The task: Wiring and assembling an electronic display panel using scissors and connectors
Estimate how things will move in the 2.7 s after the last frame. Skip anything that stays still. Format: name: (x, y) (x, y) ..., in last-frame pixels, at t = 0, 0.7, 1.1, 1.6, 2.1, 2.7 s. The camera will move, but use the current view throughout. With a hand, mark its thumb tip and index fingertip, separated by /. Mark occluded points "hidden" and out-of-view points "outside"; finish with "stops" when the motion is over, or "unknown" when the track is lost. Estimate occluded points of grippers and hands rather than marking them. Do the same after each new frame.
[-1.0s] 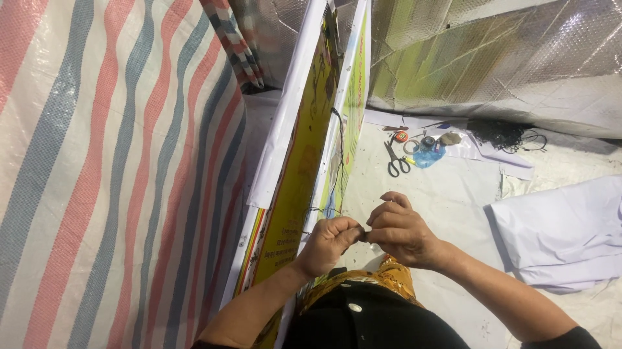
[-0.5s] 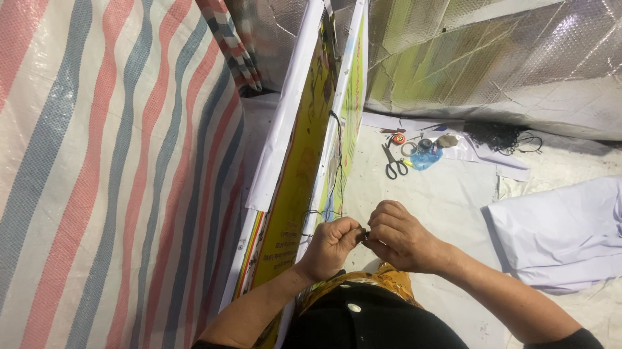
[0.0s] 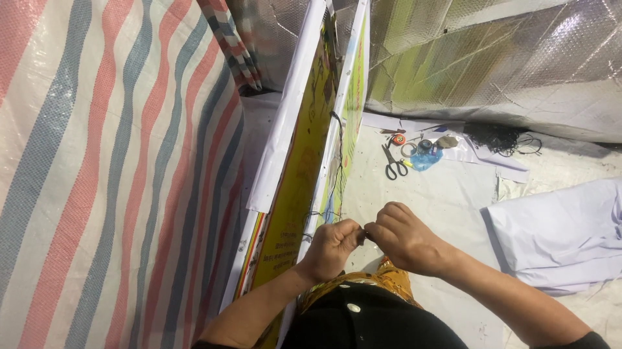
thin black electrical wires: (362, 234) (363, 229) (361, 233) (361, 226) (358, 211) (342, 210)
left hand: (360, 229)/(360, 245) (360, 226)/(359, 240) (358, 225)/(357, 241) (357, 224)/(358, 235) (351, 210)/(353, 219) (339, 210)/(339, 222)
right hand: (368, 230)/(371, 233) (365, 232)/(363, 225) (365, 234)/(362, 230) (385, 259)/(385, 240) (433, 338)/(420, 311) (436, 265)/(429, 238)

